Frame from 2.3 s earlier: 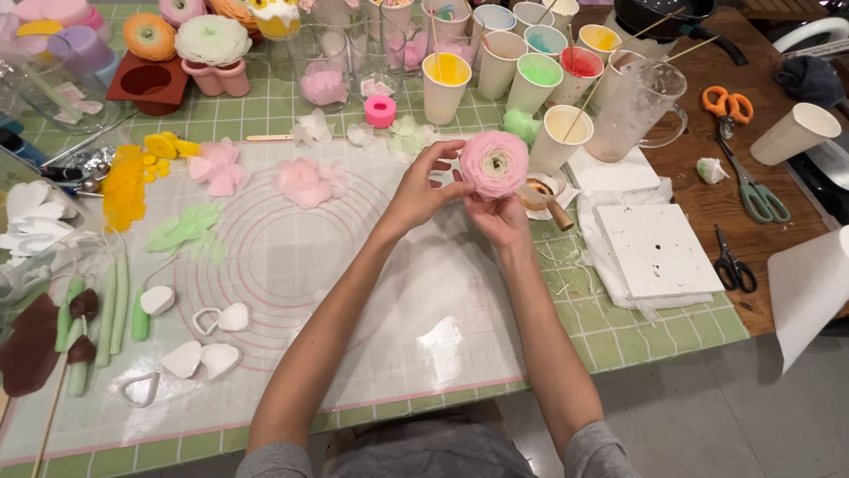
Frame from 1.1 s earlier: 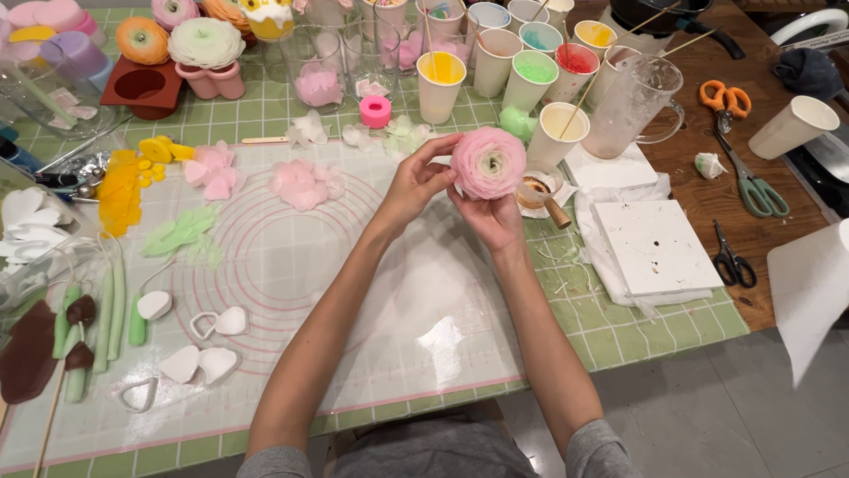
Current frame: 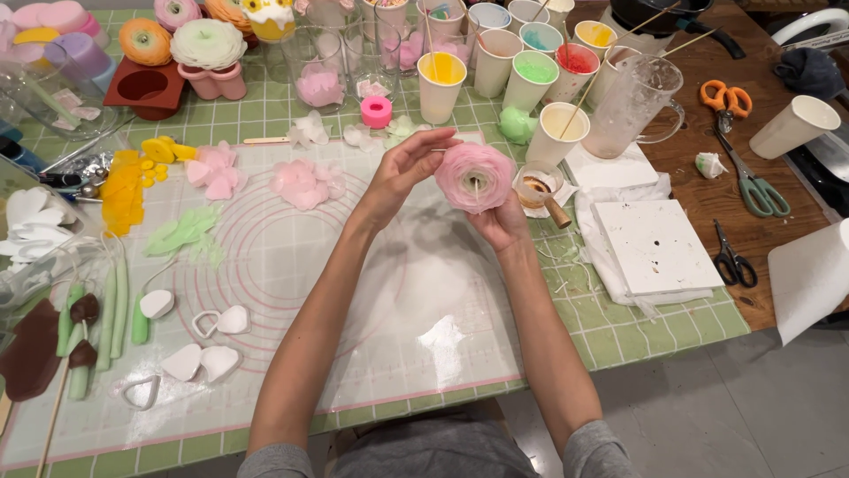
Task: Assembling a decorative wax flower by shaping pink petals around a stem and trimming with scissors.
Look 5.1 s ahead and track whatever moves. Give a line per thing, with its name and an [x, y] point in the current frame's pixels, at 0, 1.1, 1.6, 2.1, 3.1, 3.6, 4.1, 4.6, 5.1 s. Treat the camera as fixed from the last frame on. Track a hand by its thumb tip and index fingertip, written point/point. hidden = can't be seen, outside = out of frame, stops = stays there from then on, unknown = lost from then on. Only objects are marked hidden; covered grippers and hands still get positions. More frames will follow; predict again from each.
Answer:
pink wax flower with green stem: [475, 178] [452, 212] [451, 212] [449, 213] [455, 204] [445, 208] [439, 215] [449, 202] [457, 201]
left hand: [439, 157]/[452, 131] [434, 198]/[448, 170] [433, 189]/[447, 168] [435, 191]/[448, 172] [428, 190]/[446, 159] [434, 193]/[448, 164] [436, 191]/[448, 177] [445, 189]/[442, 171] [453, 195]/[447, 169]
right hand: [492, 168]/[474, 160] [466, 185]/[450, 186] [464, 189]/[446, 187] [462, 195]/[445, 190] [467, 185]/[448, 185] [462, 192]/[446, 193] [458, 191]/[445, 199] [457, 180]/[455, 169] [464, 175]/[459, 170]

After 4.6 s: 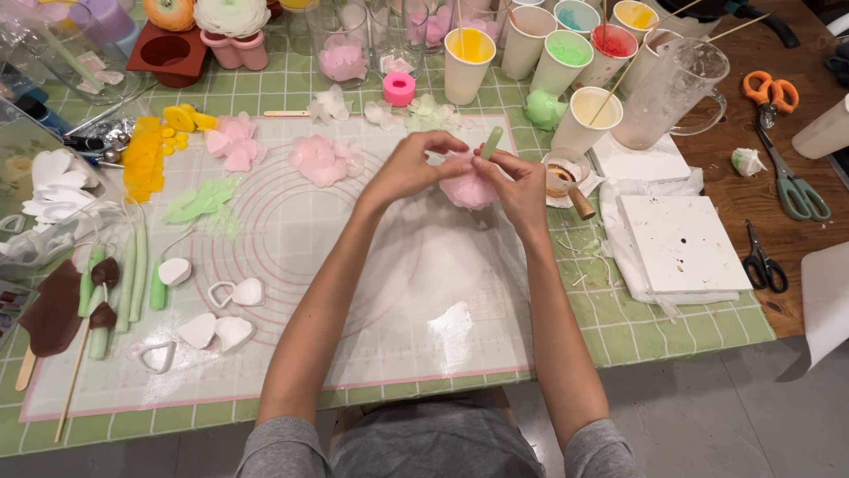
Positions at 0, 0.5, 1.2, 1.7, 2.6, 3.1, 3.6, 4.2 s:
pink wax flower with green stem: [470, 183] [478, 183] [485, 186] [483, 187] [446, 188] [448, 191] [419, 176] [339, 182]
left hand: [467, 169]/[464, 150] [474, 176]/[469, 149] [491, 184]/[486, 162] [473, 148]/[471, 136] [464, 147]/[461, 146] [465, 154]/[459, 148] [432, 132]/[426, 124] [340, 124]/[340, 93]
right hand: [479, 160]/[477, 149] [487, 156]/[482, 150] [494, 155]/[491, 152] [487, 158]/[490, 154] [449, 182]/[453, 153] [457, 179]/[448, 161] [425, 152]/[420, 142] [342, 157]/[338, 154]

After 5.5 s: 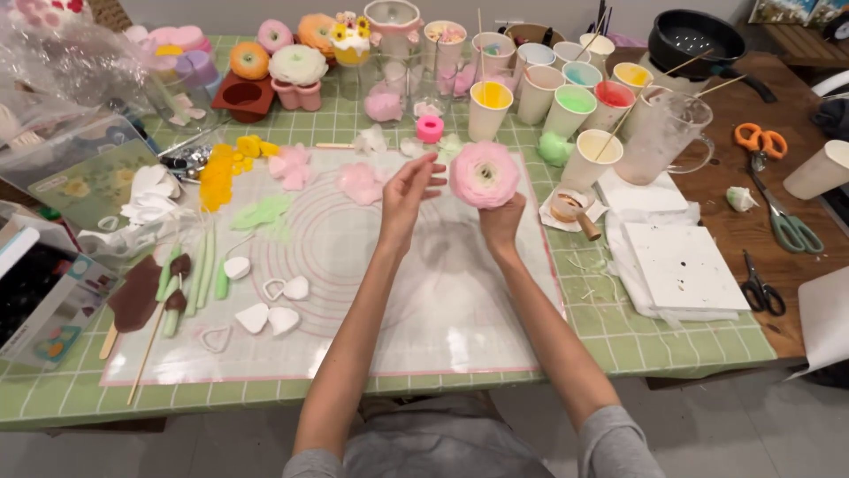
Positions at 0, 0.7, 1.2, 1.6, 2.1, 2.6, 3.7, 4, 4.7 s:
pink wax flower with green stem: [483, 175] [468, 185] [484, 183] [496, 194] [509, 197] [459, 166] [501, 172] [524, 182] [553, 204]
small black-handled scissors: [756, 285] [756, 285] [756, 285] [756, 285] [756, 285] [756, 285] [756, 285] [782, 303] [675, 248]
left hand: [426, 168]/[435, 154] [438, 189]/[443, 176] [446, 178]/[446, 159] [457, 188]/[457, 164] [495, 236]/[503, 217] [458, 206]/[460, 209] [506, 209]/[512, 202] [526, 216]/[531, 214] [538, 233]/[539, 236]
right hand: [477, 189]/[478, 187] [471, 203]/[469, 191] [484, 212]/[473, 208] [476, 221]/[472, 204] [491, 212]/[478, 190] [525, 189]/[513, 200] [810, 318]/[813, 314] [777, 326]/[795, 329] [664, 261]/[693, 244]

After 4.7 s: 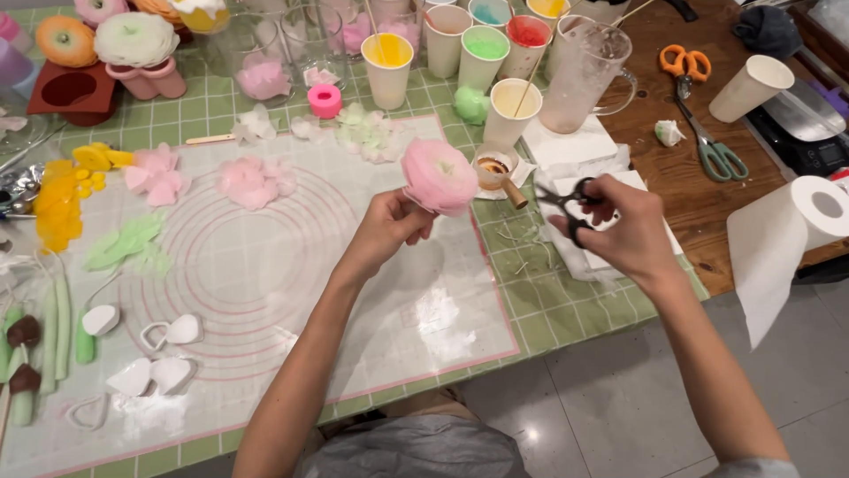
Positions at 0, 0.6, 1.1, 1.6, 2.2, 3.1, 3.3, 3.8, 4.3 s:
pink wax flower with green stem: [439, 177] [450, 192] [445, 178] [447, 177] [449, 180] [457, 190] stops
small black-handled scissors: [565, 206] [507, 191] [499, 203] [492, 207] [492, 209] [497, 223] [496, 220] [496, 223] [492, 227]
left hand: [429, 211]/[431, 213] [436, 228]/[449, 231] [432, 210]/[433, 199] [422, 202]/[420, 193] [422, 202]/[420, 194] [427, 208]/[427, 199] stops
right hand: [558, 220]/[583, 197] [535, 215]/[547, 187] [489, 228]/[525, 235] [474, 217]/[497, 242] [485, 224]/[492, 243] [490, 238]/[489, 251] [488, 236]/[498, 254] [484, 235]/[495, 256] [480, 236]/[498, 262]

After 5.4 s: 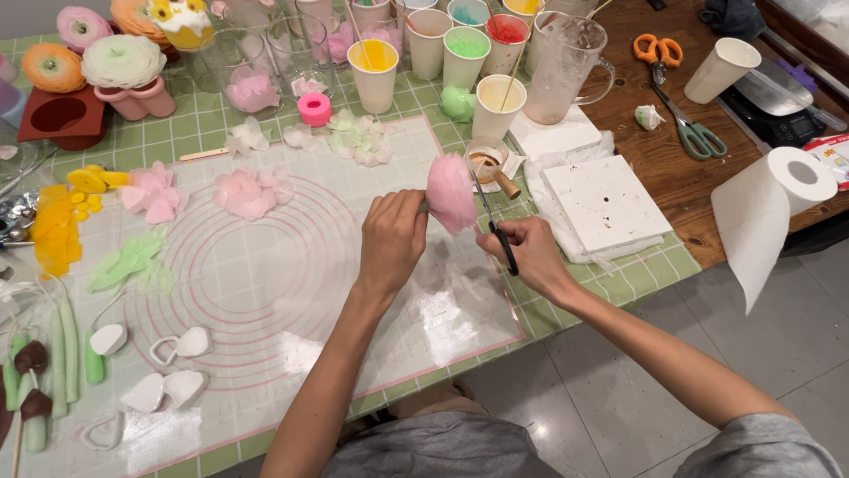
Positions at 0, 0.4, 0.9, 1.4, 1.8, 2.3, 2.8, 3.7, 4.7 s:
pink wax flower with green stem: [451, 193] [448, 192] [449, 190] [453, 194] [455, 197] [451, 193] [409, 174] [401, 170] [363, 149]
small black-handled scissors: [494, 227] [494, 225] [494, 227] [504, 230] [500, 232] [513, 229] [528, 234] stops
left hand: [423, 213]/[424, 203] [421, 212]/[423, 201] [420, 211]/[421, 201] [424, 214]/[427, 206] [427, 216]/[428, 207] [425, 212]/[426, 203] [412, 210]/[412, 215] [405, 204]/[405, 206] [349, 196]/[341, 148]
right hand: [482, 239]/[508, 259] [482, 237]/[512, 257] [481, 238]/[513, 261] [489, 243]/[524, 266] [484, 242]/[513, 268] [496, 234]/[516, 261] [551, 247]/[552, 212] [413, 167]/[405, 159] [362, 180]/[358, 173]

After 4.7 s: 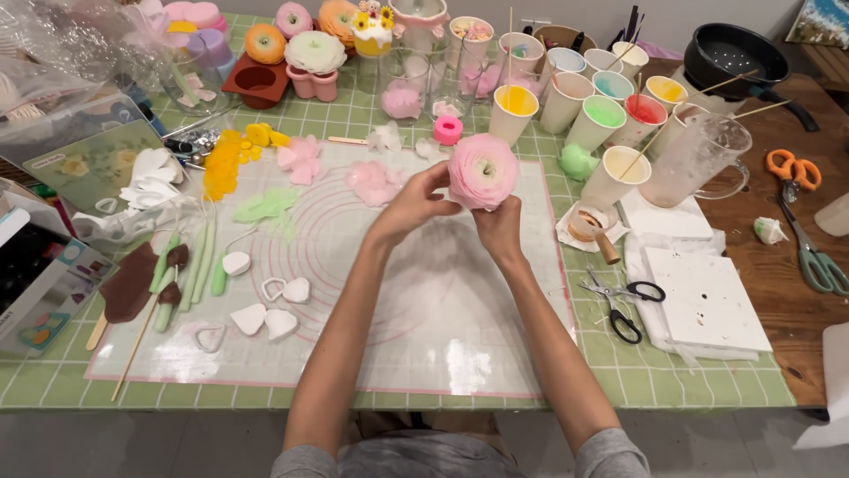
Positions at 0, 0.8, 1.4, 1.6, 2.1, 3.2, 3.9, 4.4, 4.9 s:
pink wax flower with green stem: [483, 173] [464, 195] [473, 189] [472, 190] [470, 198] [469, 207] [461, 214] [441, 235] [440, 233]
left hand: [458, 208]/[465, 165] [426, 185]/[437, 177] [428, 189]/[439, 171] [434, 196]/[440, 172] [429, 187]/[442, 175] [430, 183]/[443, 175] [429, 185]/[441, 180] [422, 203]/[434, 201] [433, 192]/[443, 196]
right hand: [470, 199]/[468, 192] [460, 214]/[459, 209] [461, 213]/[463, 198] [461, 213]/[462, 199] [465, 210]/[468, 197] [464, 215]/[467, 203] [462, 220]/[462, 206] [444, 240]/[441, 210] [442, 240]/[444, 208]

